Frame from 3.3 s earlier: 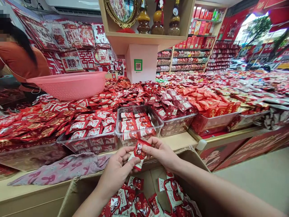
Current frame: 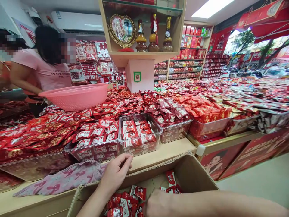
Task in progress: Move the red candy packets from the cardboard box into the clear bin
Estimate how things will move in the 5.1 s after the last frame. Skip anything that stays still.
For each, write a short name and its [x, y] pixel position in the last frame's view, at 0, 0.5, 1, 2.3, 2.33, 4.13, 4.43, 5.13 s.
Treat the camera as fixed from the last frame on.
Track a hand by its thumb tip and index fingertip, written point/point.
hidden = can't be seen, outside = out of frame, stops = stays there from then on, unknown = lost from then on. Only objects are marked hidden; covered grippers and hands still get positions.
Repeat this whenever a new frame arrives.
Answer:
red and white candy packet: hidden [141, 169] [145, 172] [139, 158] [139, 158] hidden hidden hidden
left hand: [132, 158]/[135, 157] [139, 157]/[142, 153] [141, 161]/[144, 155] [141, 159]/[141, 154] [141, 158]/[140, 155] [137, 164]/[141, 162] stops

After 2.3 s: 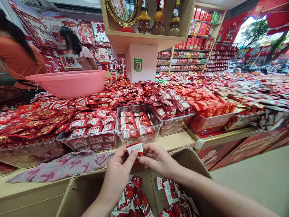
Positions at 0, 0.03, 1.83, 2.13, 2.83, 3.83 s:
left hand: [138, 152]/[138, 148] [137, 152]/[137, 148] [134, 157]/[138, 155] [133, 156]/[137, 154] [136, 155]/[138, 154] [123, 143]/[136, 152]

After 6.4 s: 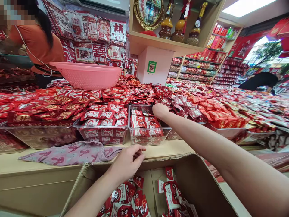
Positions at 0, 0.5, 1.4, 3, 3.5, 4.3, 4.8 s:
red and white candy packet: hidden hidden hidden hidden [148, 154] [153, 149] [154, 142]
left hand: [144, 154]/[147, 152] [144, 154]/[147, 152] [144, 155]/[148, 154] [147, 155]/[149, 154] [146, 144]/[148, 143] [152, 148]/[148, 144] [146, 144]/[148, 136]

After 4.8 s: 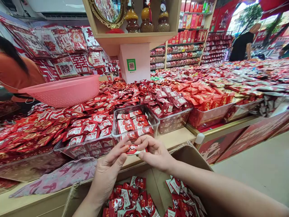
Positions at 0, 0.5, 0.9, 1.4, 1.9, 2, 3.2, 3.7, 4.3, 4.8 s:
red and white candy packet: [133, 149] [133, 151] [133, 150] [131, 151] [140, 109] hidden hidden hidden hidden hidden
red and white candy packet: hidden hidden hidden hidden hidden hidden hidden hidden [135, 204] [133, 156]
left hand: [126, 153]/[128, 143] [132, 153]/[125, 141] [132, 153]/[126, 147] [131, 154]/[126, 149] [124, 157]/[125, 150] [127, 160]/[130, 153] [130, 164]/[137, 161] [134, 164]/[138, 162] [115, 153]/[130, 154] [140, 162]/[139, 151]
right hand: [140, 155]/[140, 153] [138, 147]/[141, 142] [132, 162]/[132, 150] [131, 164]/[132, 151] [143, 112]/[143, 110] [142, 112]/[141, 111] [131, 195]/[134, 198] unknown

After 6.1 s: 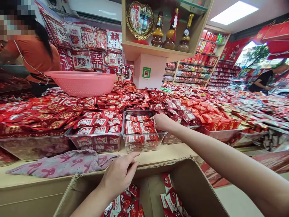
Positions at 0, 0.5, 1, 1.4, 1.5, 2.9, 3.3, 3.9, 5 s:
red and white candy packet: hidden hidden hidden hidden hidden [129, 151] [135, 151] [140, 114] [131, 126]
left hand: [135, 163]/[141, 154] [135, 164]/[140, 157] [136, 164]/[141, 159] [136, 164]/[140, 161] [136, 164]/[141, 161] [124, 143]/[128, 136] [138, 152]/[132, 145] [136, 152]/[135, 147] [113, 141]/[121, 135]

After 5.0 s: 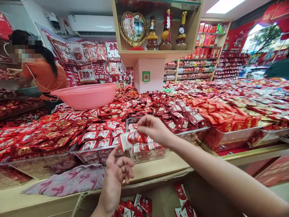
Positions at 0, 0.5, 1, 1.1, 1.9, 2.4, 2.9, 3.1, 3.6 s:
red and white candy packet: [132, 139] [137, 169] [139, 173] [139, 172] [136, 171] [134, 124] [133, 125] [133, 124] [135, 126]
left hand: [115, 157]/[124, 147] [127, 159]/[128, 153] [129, 159]/[129, 152] [128, 159]/[127, 151] [127, 157]/[126, 148] [125, 159]/[126, 151] [132, 161]/[132, 152] [133, 161]/[133, 152] [135, 163]/[136, 154]
right hand: [137, 126]/[138, 124] [140, 150]/[143, 163] [140, 153]/[144, 163] [141, 153]/[144, 162] [139, 186]/[137, 174] [139, 124]/[139, 120] [136, 127]/[136, 124] [135, 126]/[136, 125] [145, 116]/[145, 116]

